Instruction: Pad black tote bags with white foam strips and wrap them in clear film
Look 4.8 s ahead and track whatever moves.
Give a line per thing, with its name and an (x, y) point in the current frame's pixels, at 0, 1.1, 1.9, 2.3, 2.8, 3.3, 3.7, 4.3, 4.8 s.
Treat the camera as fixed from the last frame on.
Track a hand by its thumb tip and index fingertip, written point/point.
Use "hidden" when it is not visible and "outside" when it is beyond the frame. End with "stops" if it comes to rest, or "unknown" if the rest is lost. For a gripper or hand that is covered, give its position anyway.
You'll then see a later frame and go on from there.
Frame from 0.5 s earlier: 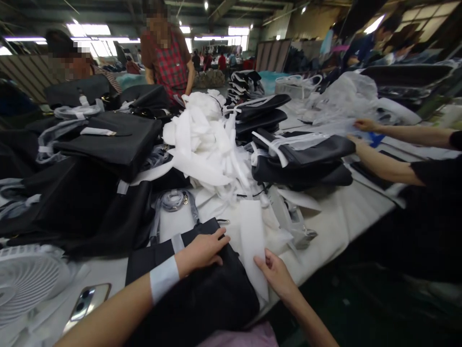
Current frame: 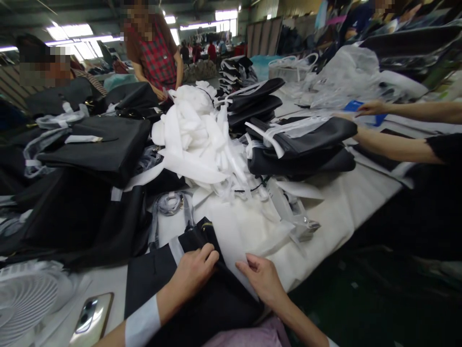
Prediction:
black tote bag: (189, 289) (178, 285) (172, 283) (162, 275) (159, 262) (160, 260) (161, 258) (148, 256) (142, 260)
white foam strip: (235, 246) (224, 249) (238, 263) (236, 268) (220, 230) (225, 233) (222, 233) (220, 232) (226, 245)
left hand: (211, 261)/(214, 259) (218, 269)/(219, 271) (233, 259)/(229, 258) (230, 262)/(236, 258) (207, 226)/(207, 214) (206, 228)/(210, 221) (202, 219)/(205, 224) (194, 221)/(196, 215) (222, 247)/(218, 239)
right hand: (238, 259)/(241, 269) (244, 280)/(246, 289) (246, 283)/(248, 293) (224, 238)/(226, 230) (222, 236)/(221, 248) (225, 238)/(227, 250) (225, 239)/(226, 249) (223, 239)/(223, 242) (224, 247)/(220, 248)

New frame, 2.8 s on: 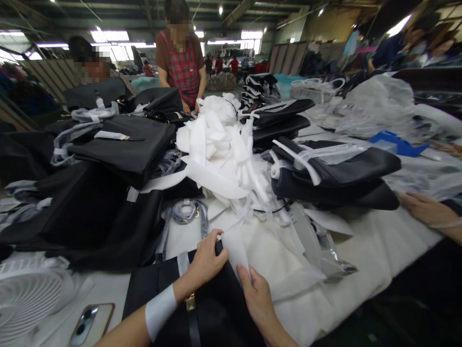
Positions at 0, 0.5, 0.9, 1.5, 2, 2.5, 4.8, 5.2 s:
black tote bag: (191, 307) (191, 307) (190, 304) (187, 310) (190, 314) (190, 316) (195, 289) (195, 307)
white foam strip: (237, 254) (242, 259) (239, 258) (235, 256) (239, 272) (252, 305) (248, 262) (257, 283)
left hand: (223, 248)/(224, 233) (221, 249)/(224, 241) (218, 238)/(219, 243) (210, 241)/(212, 232) (239, 275)/(233, 264) (245, 270)/(236, 267) (263, 335)/(258, 302) (266, 326)/(256, 300)
right hand: (239, 263)/(235, 274) (243, 266)/(242, 279) (243, 267)/(241, 278) (239, 265)/(237, 268) (238, 274)/(232, 273) (258, 317)/(250, 307) unknown

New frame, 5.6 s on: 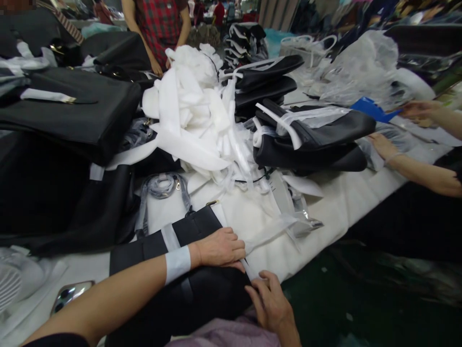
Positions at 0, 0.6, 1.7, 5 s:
black tote bag: (179, 275) (173, 275) (176, 237) (173, 248)
white foam strip: (237, 249) (232, 238) (229, 228) (231, 210)
left hand: (244, 274)/(236, 256) (247, 270)/(236, 257) (242, 240)/(252, 234) unknown
right hand: (253, 286)/(249, 283) (253, 283)/(246, 278) (212, 270)/(220, 270) (402, 205)/(323, 208)

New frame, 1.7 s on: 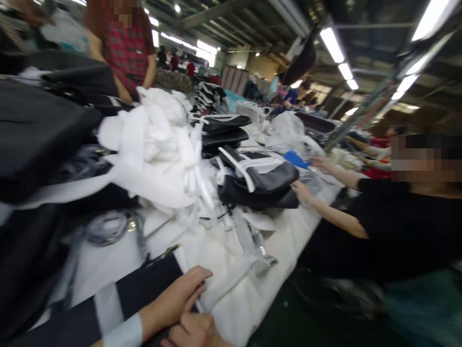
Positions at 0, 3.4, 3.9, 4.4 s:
black tote bag: (115, 313) (107, 343) (128, 324) (136, 316)
white foam strip: (189, 275) (180, 289) stops
right hand: (163, 345)/(175, 341) (317, 267)/(272, 258) unknown

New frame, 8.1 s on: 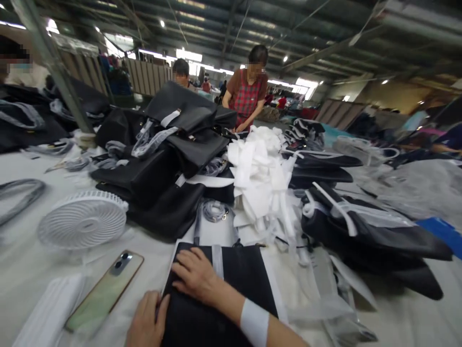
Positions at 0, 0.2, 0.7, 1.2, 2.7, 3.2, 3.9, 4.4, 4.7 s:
black tote bag: (220, 294) (215, 311) (215, 300) stops
white foam strip: hidden (166, 279) (159, 286) stops
clear film strip: (314, 310) (314, 310) (314, 310) (323, 318) (296, 314) (309, 314) (268, 311) (243, 307) (254, 300)
right hand: (172, 287)/(173, 270) (215, 307)/(214, 279) (219, 333)/(218, 294) (298, 327)/(296, 322) (278, 301)/(277, 297) (305, 301)/(306, 306) (262, 321)/(259, 325) (242, 310)/(248, 324) (238, 308)/(238, 325)

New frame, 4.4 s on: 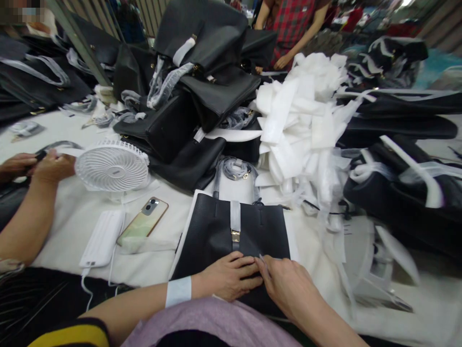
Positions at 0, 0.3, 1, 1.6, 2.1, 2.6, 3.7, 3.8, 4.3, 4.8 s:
clear film strip: (263, 258) (275, 257) (274, 258) (263, 255) (259, 257) (247, 257) (235, 255) stops
left hand: (251, 294)/(262, 282) (255, 247)/(271, 251) (291, 256)/(292, 253) (286, 246)/(293, 246) (219, 246)/(221, 246) (166, 232)/(168, 237) (217, 254)/(228, 235) (218, 254)/(230, 236) (228, 254)/(233, 236) (225, 256)/(229, 235)
right hand: (262, 259)/(266, 270) (257, 256)/(256, 269) (246, 250)/(248, 264) (236, 260)/(239, 269) (240, 258)/(238, 264) (236, 256)/(238, 263) (240, 260)/(237, 264) (240, 261)/(237, 264) (228, 257)/(236, 264) (224, 260)/(234, 262)

